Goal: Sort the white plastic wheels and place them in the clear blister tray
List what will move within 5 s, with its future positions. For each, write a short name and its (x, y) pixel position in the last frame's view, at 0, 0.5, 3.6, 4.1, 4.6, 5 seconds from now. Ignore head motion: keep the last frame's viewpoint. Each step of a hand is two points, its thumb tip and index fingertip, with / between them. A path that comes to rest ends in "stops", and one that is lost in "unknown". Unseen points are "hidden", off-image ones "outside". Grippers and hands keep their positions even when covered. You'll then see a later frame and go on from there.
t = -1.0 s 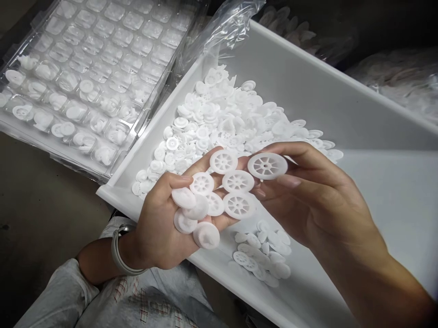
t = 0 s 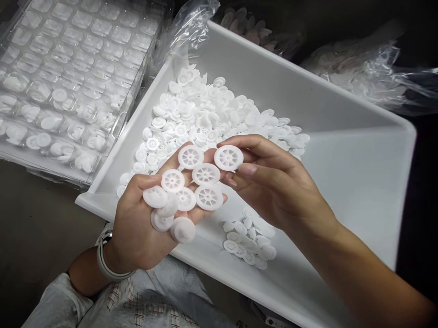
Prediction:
white plastic wheel: (229, 158) (234, 163) (221, 180) (196, 189) (194, 184) (192, 183)
left hand: (166, 166)/(190, 139) (167, 169)/(195, 140) (167, 166)/(194, 141) (174, 172)/(192, 145) (169, 166)/(193, 143) (168, 169)/(192, 145)
right hand: (232, 163)/(226, 149) (230, 175)/(229, 157) (247, 192)/(221, 191) (229, 195)/(210, 197) (198, 257)/(188, 260) (208, 258)/(179, 242)

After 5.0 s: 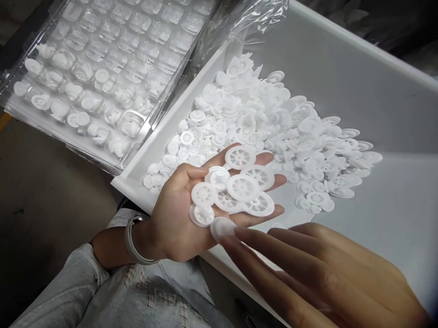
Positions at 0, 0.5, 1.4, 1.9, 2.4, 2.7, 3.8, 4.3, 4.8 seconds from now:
handful of white plastic wheels: (231, 187) (223, 183) (222, 181) (224, 184) (224, 183) (222, 184) stops
white plastic wheel: (242, 187) (231, 178) (227, 175) (230, 178) (228, 178) (229, 177) (228, 181) (227, 183) (231, 181)
left hand: (216, 167)/(246, 144) (207, 160)/(231, 136) (204, 157)/(223, 129) (210, 162)/(228, 131) (211, 167)/(225, 134) (210, 163)/(228, 132) (219, 192)/(237, 126) (213, 188)/(237, 128) (208, 184)/(232, 125)
right hand: (258, 273)/(220, 247) (243, 225)/(247, 219) (256, 268)/(250, 276) (212, 225)/(215, 212) (224, 211)/(228, 216) (208, 215)/(213, 205) (234, 249)/(225, 246) unknown

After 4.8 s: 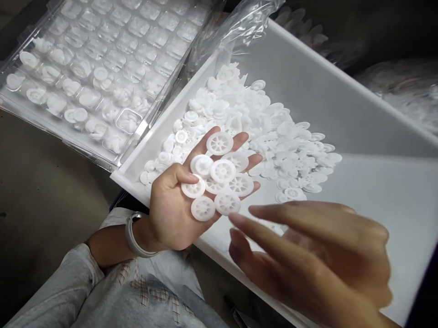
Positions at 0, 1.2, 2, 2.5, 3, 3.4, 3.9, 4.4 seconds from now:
handful of white plastic wheels: (216, 178) (222, 182) (225, 178) (224, 182) (217, 191) (218, 184) (218, 179) (217, 179)
left hand: (204, 174)/(224, 123) (215, 174)/(243, 130) (230, 163)/(239, 132) (213, 155)/(233, 131) (199, 152)/(236, 131) (200, 151)/(233, 129) (203, 148)/(231, 124) (200, 147)/(228, 122)
right hand: (234, 212)/(232, 216) (229, 186)/(232, 168) (235, 185)/(242, 162) (371, 50)/(412, 3) (235, 161)/(220, 147) (253, 169)/(247, 156) (260, 181)/(262, 187) (246, 189)/(240, 189)

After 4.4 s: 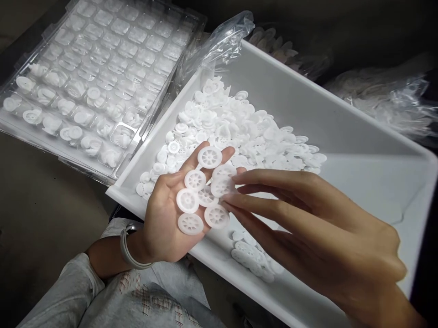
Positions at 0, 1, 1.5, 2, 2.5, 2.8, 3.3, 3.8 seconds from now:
handful of white plastic wheels: (206, 191) (207, 189) (208, 192) (251, 234) (262, 256) (266, 259) (283, 281) (253, 250)
left hand: (187, 163)/(211, 137) (185, 163)/(207, 139) (193, 174)/(216, 142) (262, 243)/(231, 176) (232, 229)/(225, 178) (223, 210)/(219, 181) (240, 218)/(268, 218) (242, 215)/(265, 200)

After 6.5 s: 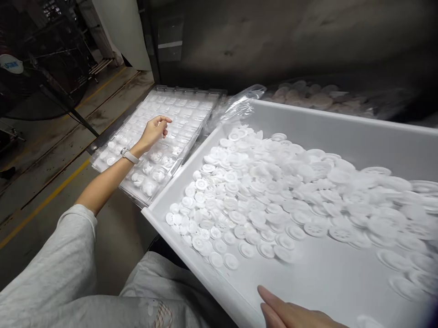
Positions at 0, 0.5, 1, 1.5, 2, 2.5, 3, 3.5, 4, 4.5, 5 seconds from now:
handful of white plastic wheels: hidden hidden outside (272, 294) (265, 283) (262, 276) (268, 275) (267, 271) (270, 273) (268, 270) (285, 291)
left hand: (171, 117)/(171, 118) (174, 121)/(174, 120) (170, 144)/(170, 139) (273, 248)/(327, 246) (273, 250)/(306, 237) (267, 245)/(300, 239) (264, 245)/(302, 237) (258, 240)/(289, 225) (256, 238)/(281, 219) (270, 257)/(278, 219) (291, 280)/(302, 233)

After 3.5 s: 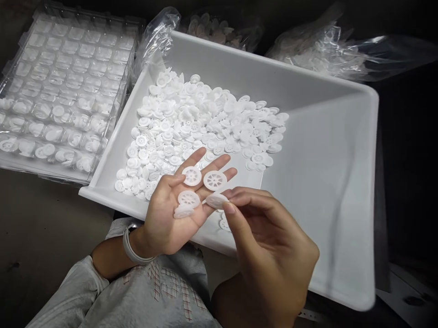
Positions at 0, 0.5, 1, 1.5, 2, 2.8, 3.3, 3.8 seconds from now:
handful of white plastic wheels: (197, 190) (199, 190) (198, 188) (208, 197) (212, 194) (206, 195) (198, 187) (244, 212)
left hand: (189, 169)/(206, 148) (187, 169)/(201, 145) (198, 178)/(200, 147) (211, 188)/(214, 151) (214, 186)/(219, 153) (201, 175)/(211, 150) (185, 164)/(194, 143) (256, 211)/(235, 154)
right hand: (220, 202)/(226, 202) (216, 212)/(221, 201) (196, 220)/(195, 208) (231, 192)/(238, 179) (231, 196)/(239, 180) unknown

